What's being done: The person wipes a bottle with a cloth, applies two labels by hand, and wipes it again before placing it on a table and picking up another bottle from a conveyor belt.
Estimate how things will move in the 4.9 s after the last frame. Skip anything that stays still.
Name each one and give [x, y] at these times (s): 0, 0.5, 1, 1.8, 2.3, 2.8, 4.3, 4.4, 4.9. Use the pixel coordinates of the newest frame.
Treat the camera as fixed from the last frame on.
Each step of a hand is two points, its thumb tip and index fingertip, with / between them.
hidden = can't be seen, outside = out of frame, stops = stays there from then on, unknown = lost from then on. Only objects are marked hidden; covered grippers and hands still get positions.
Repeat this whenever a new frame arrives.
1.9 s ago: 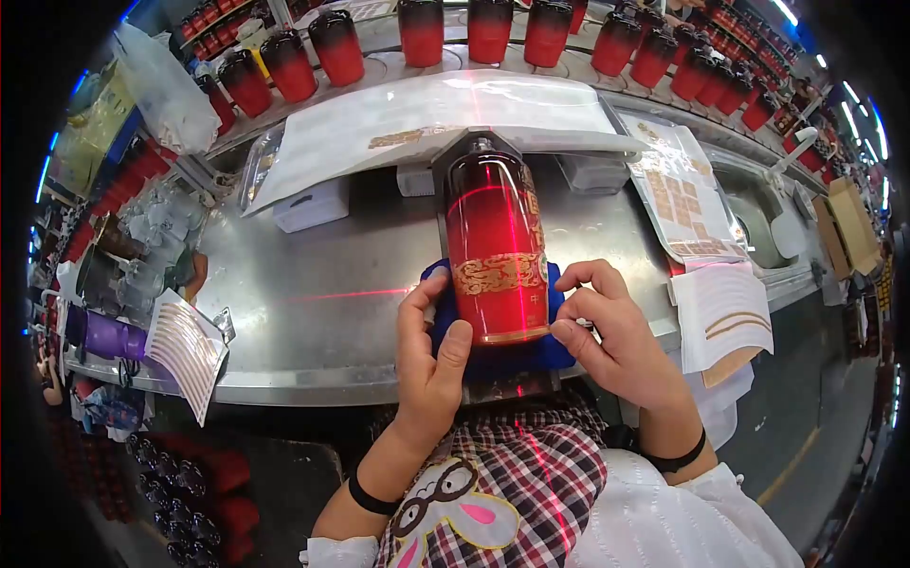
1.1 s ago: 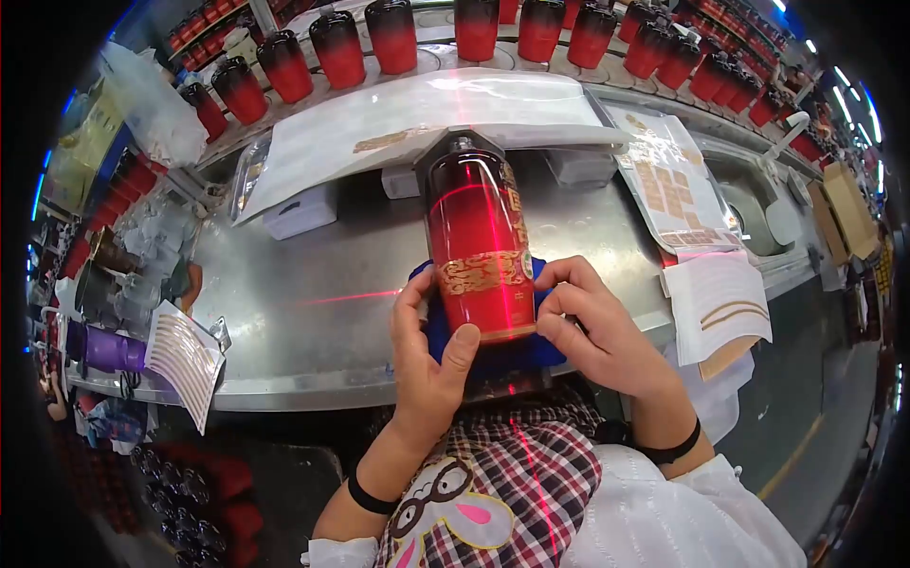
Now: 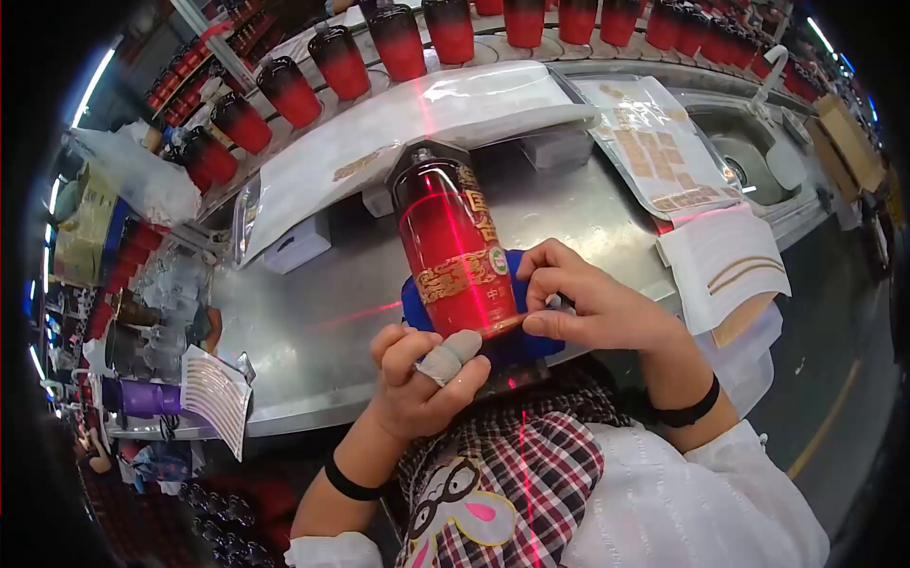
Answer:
thin gold strip decal: [503, 325] [516, 321] [521, 318] [517, 318] [511, 321] [508, 322] [507, 320] [504, 322] [497, 323]
left hand: [468, 368]/[478, 371] [477, 364]/[496, 359] [483, 352]/[499, 356] [478, 355]/[499, 354] [474, 362]/[486, 359] [473, 362]/[488, 361] [475, 354]/[499, 356] [472, 355]/[491, 356] [473, 361]/[489, 358]
right hand: [528, 334]/[545, 317] [551, 326]/[562, 319] [554, 320]/[566, 317] [551, 315]/[563, 311] [549, 312]/[554, 303] [545, 314]/[556, 312] [525, 318]/[541, 310] [525, 318]/[540, 308] [520, 320]/[532, 306]

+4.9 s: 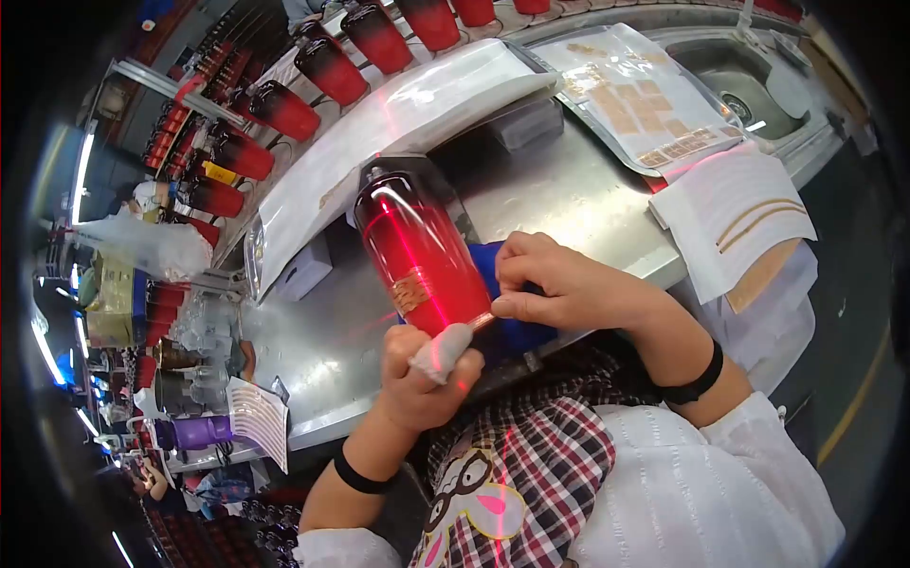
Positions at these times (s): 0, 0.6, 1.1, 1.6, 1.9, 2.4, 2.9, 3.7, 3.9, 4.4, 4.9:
thin gold strip decal: [481, 321] [479, 322] [474, 327] [467, 332] [457, 337] [455, 337] [464, 332] [446, 342] [455, 338] [462, 336] [473, 329]
dark green wiping pad: [529, 288] [524, 291] [525, 292] [535, 303] [535, 298] [533, 320] [518, 327] [530, 308] [533, 303] [541, 290] [525, 336]
left hand: [466, 360]/[477, 357] [462, 361]/[479, 357] [458, 361]/[467, 358] [464, 325]/[440, 287] [464, 343]/[399, 295] [461, 340]/[391, 292] [457, 328]/[391, 275] [419, 332]/[383, 287] [429, 332]/[387, 287] [470, 339]/[403, 291] [459, 326]/[394, 274]
right hand: [500, 315]/[515, 298] [496, 317]/[513, 301] [497, 319]/[508, 307] [507, 333]/[519, 310] [510, 314]/[508, 295] [526, 319]/[506, 293] [510, 324]/[490, 297] [512, 342]/[456, 323] [523, 336]/[464, 325] [545, 306]/[519, 254] [525, 324]/[503, 296]

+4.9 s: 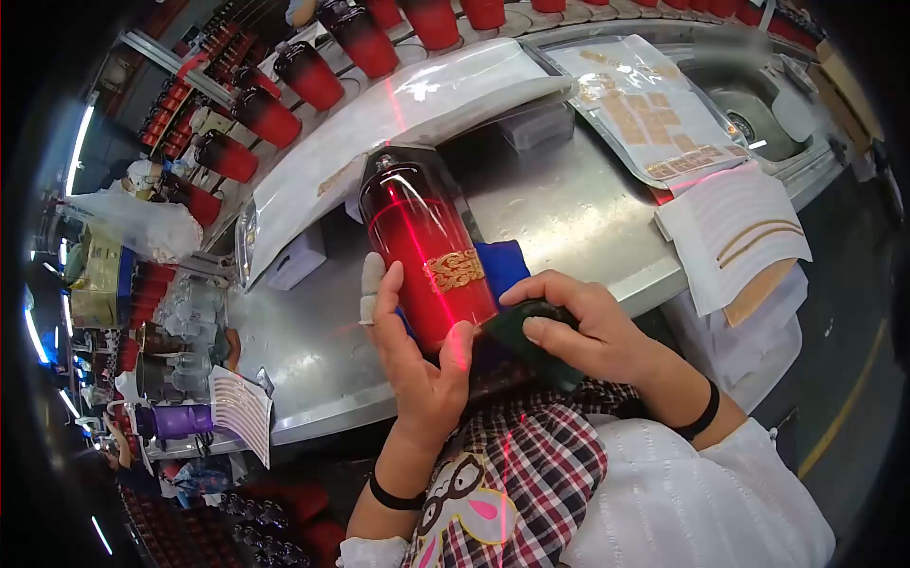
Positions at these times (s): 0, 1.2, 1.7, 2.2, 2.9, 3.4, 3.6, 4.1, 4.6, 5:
thin gold strip decal: [476, 329] hidden [473, 332] [470, 333] [466, 334] [463, 334] [456, 338] [463, 337] stops
dark green wiping pad: [529, 339] [527, 339] [528, 338] [539, 326] [514, 309] [505, 315] [507, 311] [508, 312] [513, 312] hidden
left hand: [461, 326]/[396, 267] [466, 325]/[397, 267] [460, 329]/[394, 277] [466, 360]/[478, 361] [458, 340]/[430, 293] [472, 322]/[427, 271] [459, 331]/[404, 285] [475, 321]/[405, 261] [485, 333]/[394, 266] [460, 354]/[382, 280]
right hand: [530, 327]/[508, 297] [527, 325]/[505, 298] [528, 325]/[507, 298] [538, 308]/[522, 280] [502, 298]/[512, 276] [494, 296]/[505, 278] [498, 298]/[511, 281] [496, 300]/[507, 282] [501, 301]/[508, 279] [677, 195]/[655, 161]

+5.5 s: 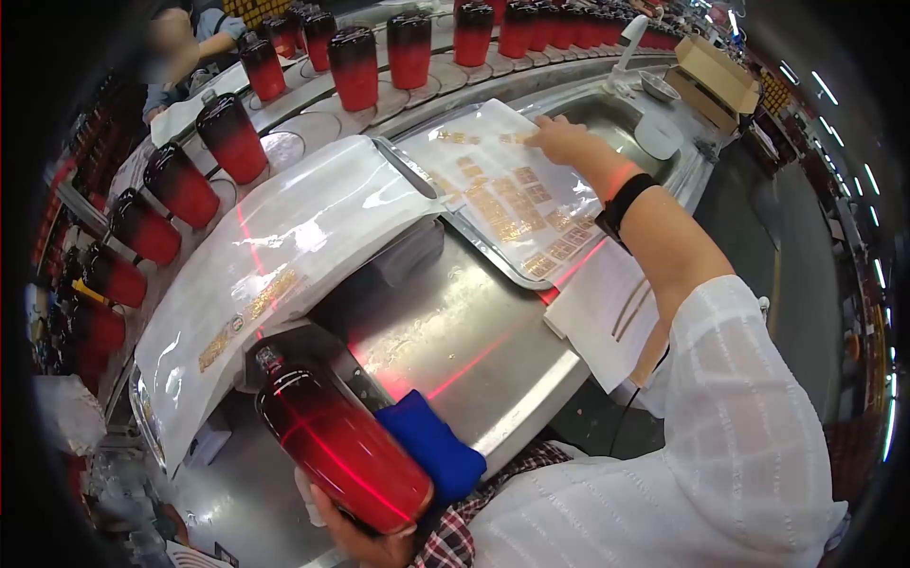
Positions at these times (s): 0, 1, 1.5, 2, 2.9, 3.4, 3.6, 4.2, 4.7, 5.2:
red and black bottle with gold decals: [343, 449] [331, 448] [327, 448] [332, 464] [334, 457] [336, 454] [335, 454] [333, 456] [335, 458] [333, 469]
dark green wiping pad: hidden hidden hidden hidden [369, 425] [361, 420] [359, 420] [330, 414] [304, 409] [272, 443]
square gold label: [515, 139] [512, 138] [425, 147] [305, 502] [305, 484] [296, 477] [296, 475] [300, 459] [296, 462] [301, 475]
right hand: [553, 144]/[526, 138] [511, 138]/[520, 129] [420, 144]/[429, 134] [331, 456]/[334, 435] [368, 468]/[318, 447] [360, 466]/[309, 436] [358, 465]/[307, 435] [362, 441]/[312, 409] [284, 414]/[276, 387] [267, 439]/[260, 418]

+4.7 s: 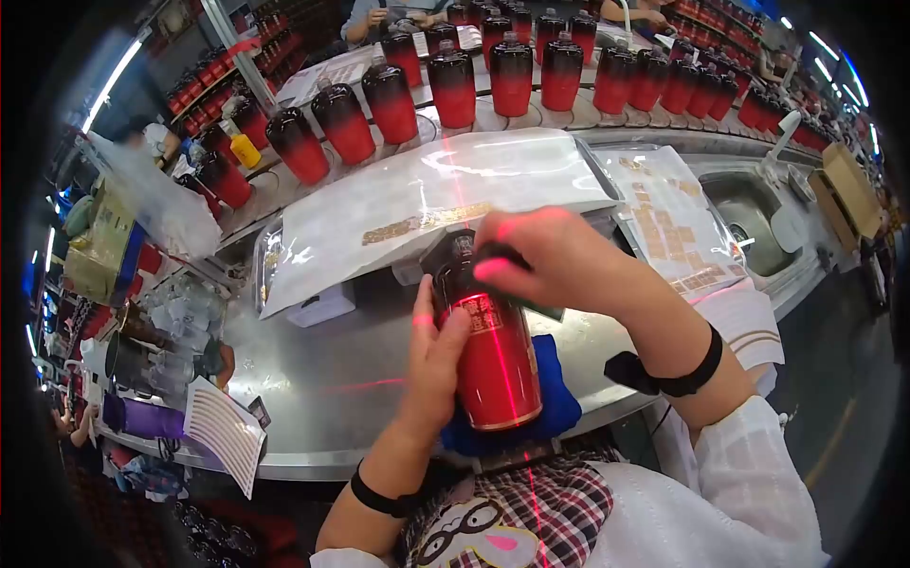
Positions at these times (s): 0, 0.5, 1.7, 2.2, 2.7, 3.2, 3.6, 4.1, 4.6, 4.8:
red and black bottle with gold decals: [488, 341] [484, 347] [476, 340] [494, 367] outside outside outside stops
thin gold strip decal: [508, 422] [504, 423] [499, 424] [504, 477] hidden hidden hidden hidden hidden hidden
dark green wiping pad: [512, 277] [455, 297] [487, 245] [605, 329] [425, 433] [388, 432] [387, 436] [424, 418] [448, 397] [441, 407]
square gold label: [478, 314] [479, 324] [474, 316] [473, 374] outside hidden hidden hidden hidden hidden
left hand: [462, 308]/[444, 272] [425, 321]/[433, 292] [424, 326]/[423, 293] [409, 294]/[429, 298] outside outside outside outside outside [236, 542]/[220, 538]
right hand: [493, 273]/[498, 252] [453, 292]/[457, 273] [487, 249]/[485, 226] [616, 316]/[610, 282] [412, 432]/[404, 394] [369, 426]/[370, 404] [371, 431]/[370, 411] [409, 413]/[411, 391] [435, 389]/[437, 372] [427, 398]/[428, 380]

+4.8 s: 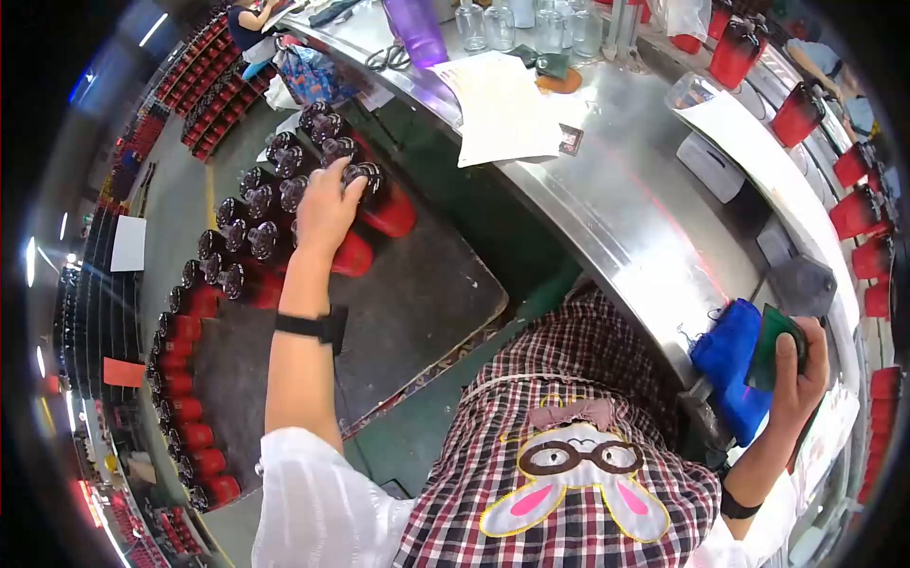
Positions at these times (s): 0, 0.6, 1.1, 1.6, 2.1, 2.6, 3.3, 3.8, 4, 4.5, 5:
dark green wiping pad: [776, 348] [783, 359] [786, 361] [842, 362] [887, 360] hidden [819, 441] hidden hidden hidden hidden
plain red and black bottle: hidden hidden hidden [858, 170] [845, 188] hidden [796, 344] [772, 335] [764, 334] stops
square gold label: hidden hidden hidden hidden hidden hidden [862, 421] [862, 421] [851, 419] [857, 396] [862, 371]
left hand: [360, 180]/[345, 160] [341, 177]/[330, 169] [309, 219]/[298, 227] [452, 186]/[450, 167] [662, 208]/[656, 202] [847, 298]/[839, 257] [825, 323]/[812, 313] [820, 337]/[803, 286] [820, 337]/[793, 282] unknown
right hand: [784, 335]/[791, 327] [793, 347]/[799, 341] [795, 349]/[798, 342] [889, 275]/[887, 246] [859, 169]/[866, 178] unknown

